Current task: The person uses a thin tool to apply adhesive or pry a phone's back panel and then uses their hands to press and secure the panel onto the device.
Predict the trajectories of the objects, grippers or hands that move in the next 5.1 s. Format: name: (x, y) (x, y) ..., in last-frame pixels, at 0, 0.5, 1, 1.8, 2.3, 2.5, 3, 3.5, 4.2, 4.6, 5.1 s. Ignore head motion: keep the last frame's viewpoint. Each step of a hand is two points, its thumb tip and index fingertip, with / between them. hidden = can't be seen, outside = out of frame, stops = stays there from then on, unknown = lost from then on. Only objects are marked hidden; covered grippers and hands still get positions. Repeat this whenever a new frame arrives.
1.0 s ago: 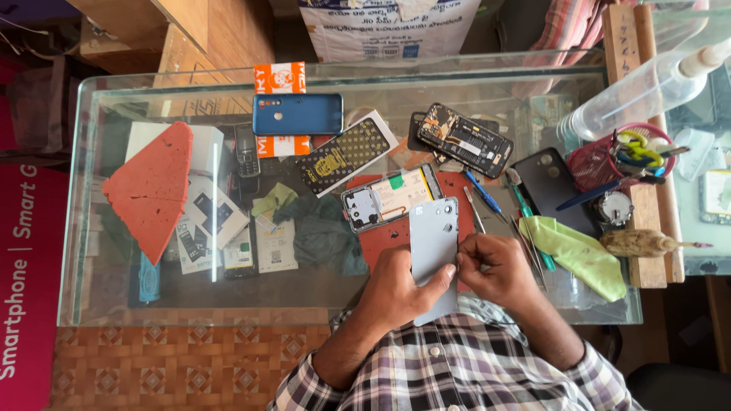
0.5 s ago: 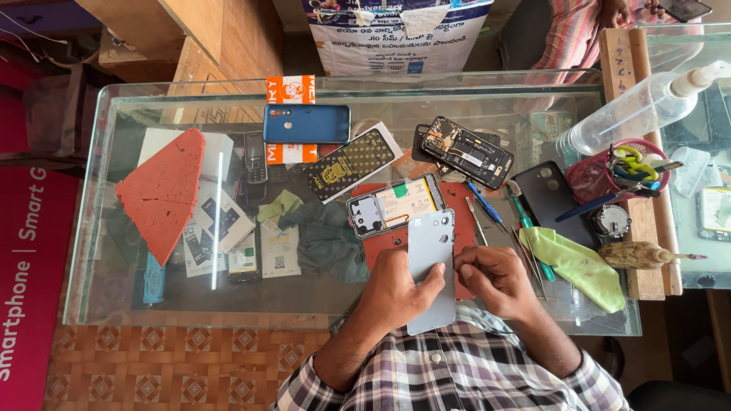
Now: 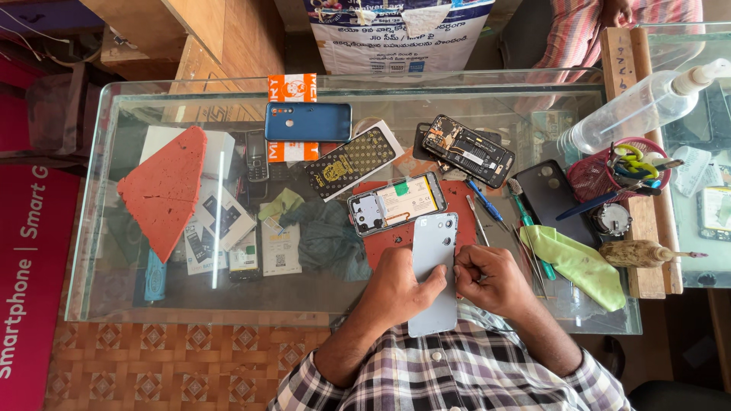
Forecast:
light blue-grey phone back panel: (433, 274) (428, 271) (425, 271) (427, 267) (447, 257) (448, 260) (440, 274) (441, 276) (435, 272) (441, 266) (439, 273)
left hand: (443, 271)/(430, 276) (440, 267)/(435, 261) (436, 265)/(435, 261) (437, 261)/(439, 258) (448, 270)/(449, 261) (449, 273)/(452, 263) (450, 270)/(449, 260) (449, 268)/(446, 265) (445, 266)/(442, 263) (446, 271)/(440, 271) (448, 271)/(445, 269)
right hand: (459, 271)/(464, 272) (461, 265)/(465, 266) (466, 253)/(464, 252) (465, 252)/(468, 253) (463, 250)/(471, 249) (466, 254)/(473, 252) (466, 251)/(470, 247) (466, 247)/(467, 245) (458, 249)/(457, 245) (462, 254)/(466, 255) (462, 253)/(463, 255)

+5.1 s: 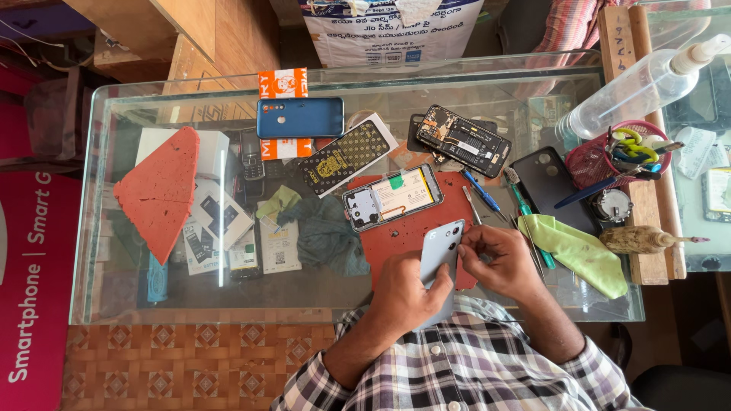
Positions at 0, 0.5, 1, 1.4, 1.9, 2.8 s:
right hand: (462, 248)/(464, 250) (467, 250)/(473, 250) (468, 245)/(474, 246) (491, 237)/(487, 244) (470, 241)/(465, 239) (470, 242)/(475, 244)

